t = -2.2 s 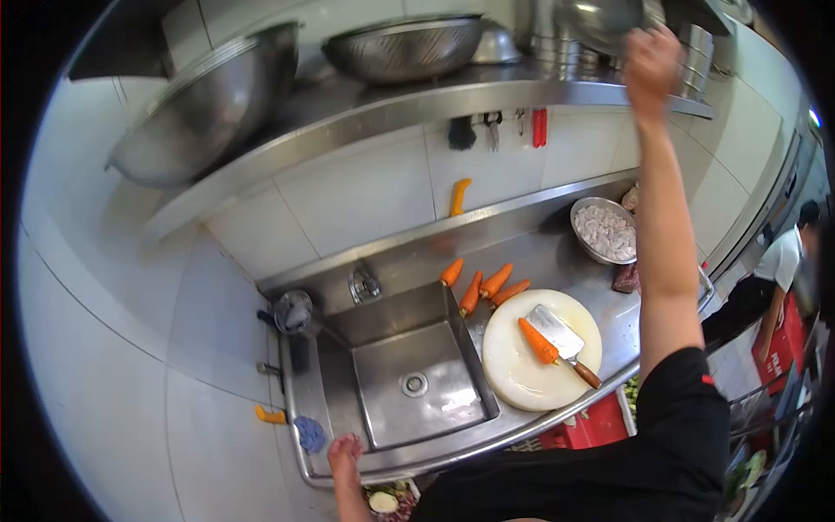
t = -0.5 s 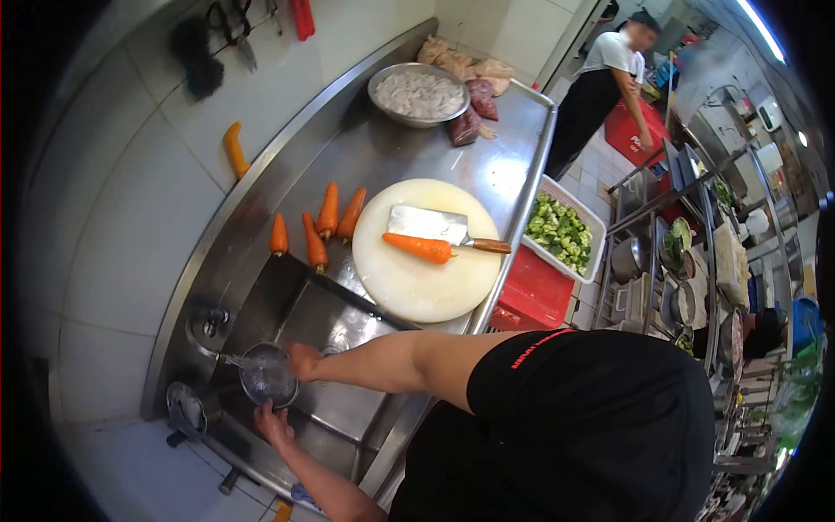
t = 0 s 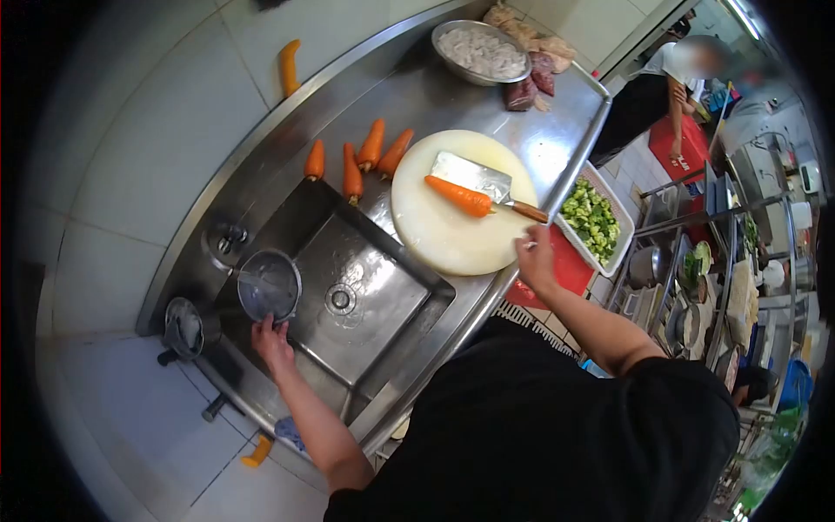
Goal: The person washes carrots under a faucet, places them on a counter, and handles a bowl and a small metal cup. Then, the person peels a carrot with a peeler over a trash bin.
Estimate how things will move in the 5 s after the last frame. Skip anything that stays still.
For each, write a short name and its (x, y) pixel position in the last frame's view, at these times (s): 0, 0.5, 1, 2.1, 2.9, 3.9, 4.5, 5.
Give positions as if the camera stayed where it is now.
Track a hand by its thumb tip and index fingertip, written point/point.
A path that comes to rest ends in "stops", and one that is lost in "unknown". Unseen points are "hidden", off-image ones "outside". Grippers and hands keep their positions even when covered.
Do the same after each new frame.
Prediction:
small steel bowl: (269, 287) (269, 285) (274, 279) (283, 284) (433, 133) (578, 85) (581, 85) (585, 68)
round white cutting board: (465, 202) (451, 191) (434, 178) stops
left hand: (269, 315)/(265, 318) (268, 312)/(265, 319) (272, 308)/(268, 317) (283, 313)/(280, 325) (284, 356)/(292, 351) (397, 360)/(401, 360) (416, 339)/(423, 341) (429, 372)/(437, 371)
right hand: (517, 241)/(527, 231) (496, 237)/(502, 236) (376, 295)/(371, 268) (330, 290)/(306, 269) (446, 173)/(455, 159) (583, 105)/(587, 97) (585, 104)/(590, 101) (592, 70)/(588, 73)

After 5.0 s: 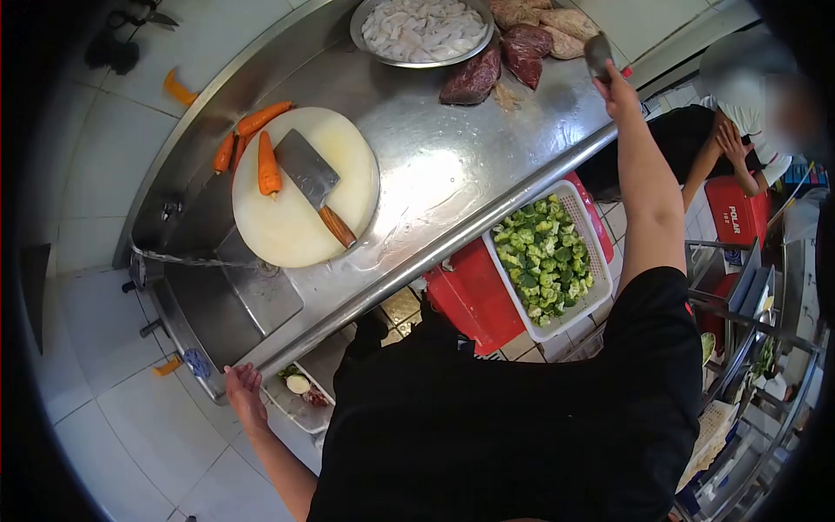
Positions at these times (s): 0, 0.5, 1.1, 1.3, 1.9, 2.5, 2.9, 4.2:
small steel bowl: (599, 56) (645, 72) (270, 237) (226, 266) (211, 240) (194, 242) (188, 243) (178, 238)
left hand: (224, 368)/(243, 369) (222, 344)/(240, 345) (209, 277)/(230, 281) (212, 282)/(214, 284) (209, 260)/(209, 260) (193, 262)/(197, 259) (187, 264)/(190, 260) (177, 261)/(179, 257)
right hand: (606, 61)/(604, 66) (671, 91)/(642, 76) (300, 277)/(305, 258) (247, 306)/(241, 282) (436, 371)/(440, 367) (447, 423)/(446, 425) (457, 418)/(456, 419) (451, 416)/(452, 417)

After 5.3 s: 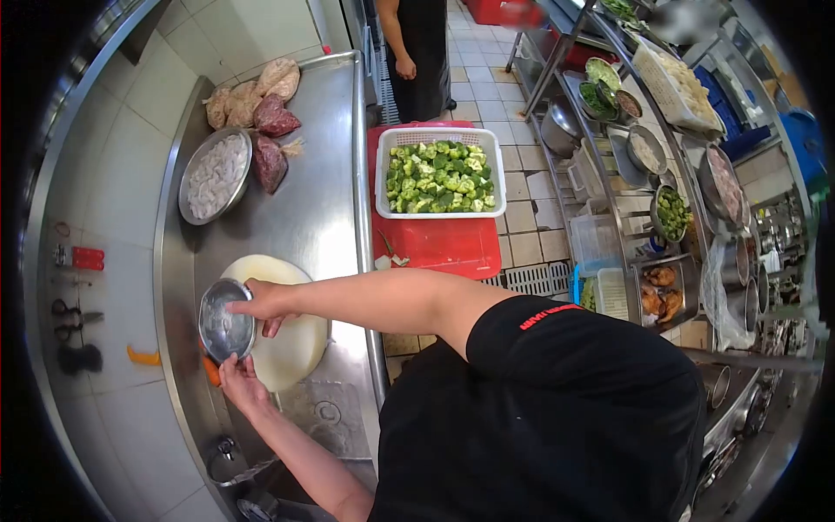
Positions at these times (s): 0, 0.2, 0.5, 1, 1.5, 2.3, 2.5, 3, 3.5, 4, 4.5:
small steel bowl: (226, 321) (240, 254) (273, 159) (310, 76) (342, 58) (335, 71) (322, 106) (385, 128) (450, 166) (483, 209) (387, 271)
left hand: (230, 355)/(228, 356) (244, 292)/(240, 294) (296, 223)/(293, 227) (339, 220)/(311, 221) (341, 220)/(310, 219) (353, 218)/(321, 213) (371, 199)/(342, 188) (357, 238)/(353, 229) (348, 441)/(333, 441) (379, 497)/(385, 499) (251, 438)/(251, 433)
right hand: (237, 313)/(250, 299) (258, 245)/(254, 230) (292, 152)/(289, 140) (322, 75)/(321, 73) (355, 55)/(355, 55) (347, 58)/(344, 52) (337, 88)/(329, 80) (400, 121)/(397, 112) (475, 164)/(471, 150) (513, 213)/(513, 194) (424, 266)/(414, 237)

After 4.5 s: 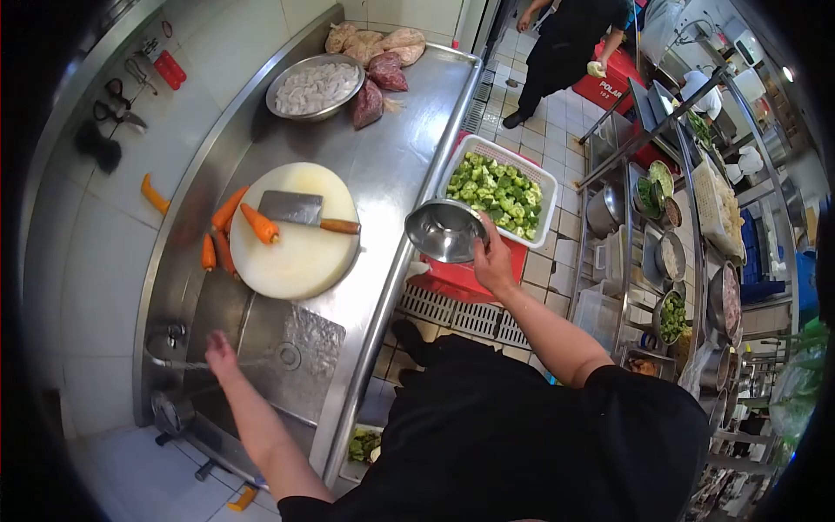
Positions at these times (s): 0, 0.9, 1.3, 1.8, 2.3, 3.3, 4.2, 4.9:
small steel bowl: (446, 231) (211, 378) (190, 375) (254, 335) hidden hidden hidden hidden
left hand: (206, 337)/(208, 333) (214, 396)/(210, 395) (195, 390)/(187, 389) (287, 370)/(272, 366) (274, 422)/(259, 428) (206, 411)/(204, 409) (174, 345)/(175, 339) (256, 378)/(247, 378)
right hand: (479, 241)/(484, 213) (211, 361)/(206, 349) (185, 365)/(191, 364) (254, 317)/(256, 313) unknown

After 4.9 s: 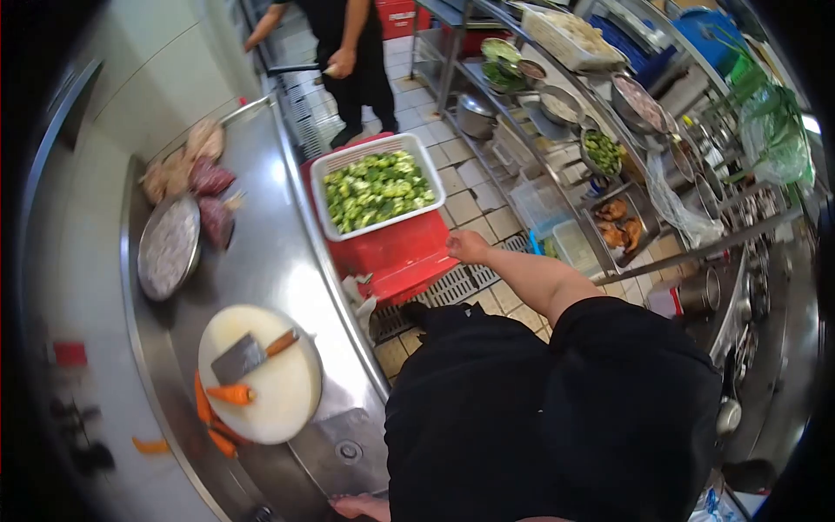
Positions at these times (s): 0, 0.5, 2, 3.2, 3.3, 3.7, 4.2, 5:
left hand: (343, 492)/(338, 498) (285, 354)/(273, 360) (442, 224)/(422, 217) (417, 299)/(415, 300) (423, 291)/(418, 291) (426, 306)/(423, 310) (413, 293)/(418, 303) (417, 288)/(424, 303)
right hand: (449, 253)/(451, 246) (533, 273)/(539, 274) (589, 352)/(593, 353) (606, 371)/(612, 373) (607, 371)/(613, 372) (616, 364)/(619, 365) (614, 360)/(615, 361) (589, 377)/(591, 377)

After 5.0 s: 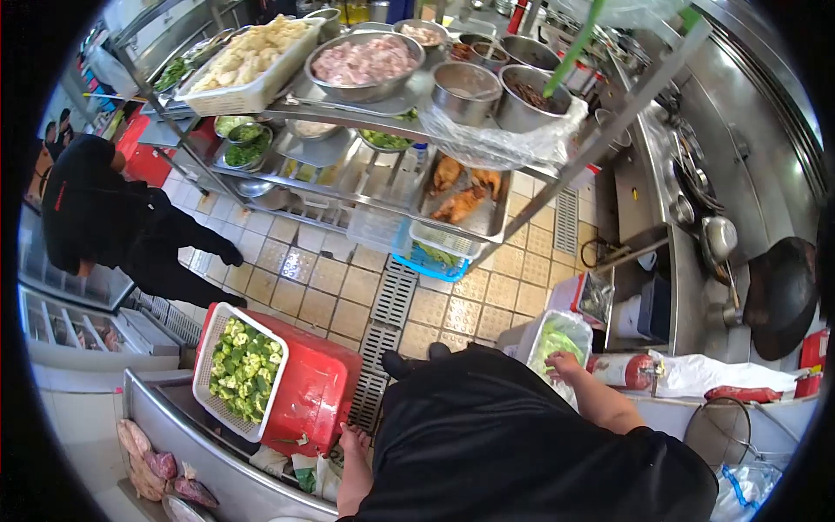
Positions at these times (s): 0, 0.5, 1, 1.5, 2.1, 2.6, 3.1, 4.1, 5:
left hand: (338, 421)/(354, 428) (338, 421)/(349, 429) (351, 377)/(357, 388) (353, 372)/(357, 383) (355, 405)/(353, 409) (385, 413)/(382, 413) (312, 407)/(310, 406) outside outside
right hand: (545, 363)/(548, 361) (540, 355)/(539, 365) (522, 347)/(517, 355) (522, 367)/(522, 368) (533, 351)/(533, 354) (524, 307)/(526, 310) (471, 237)/(472, 241) (342, 287)/(343, 286) outside

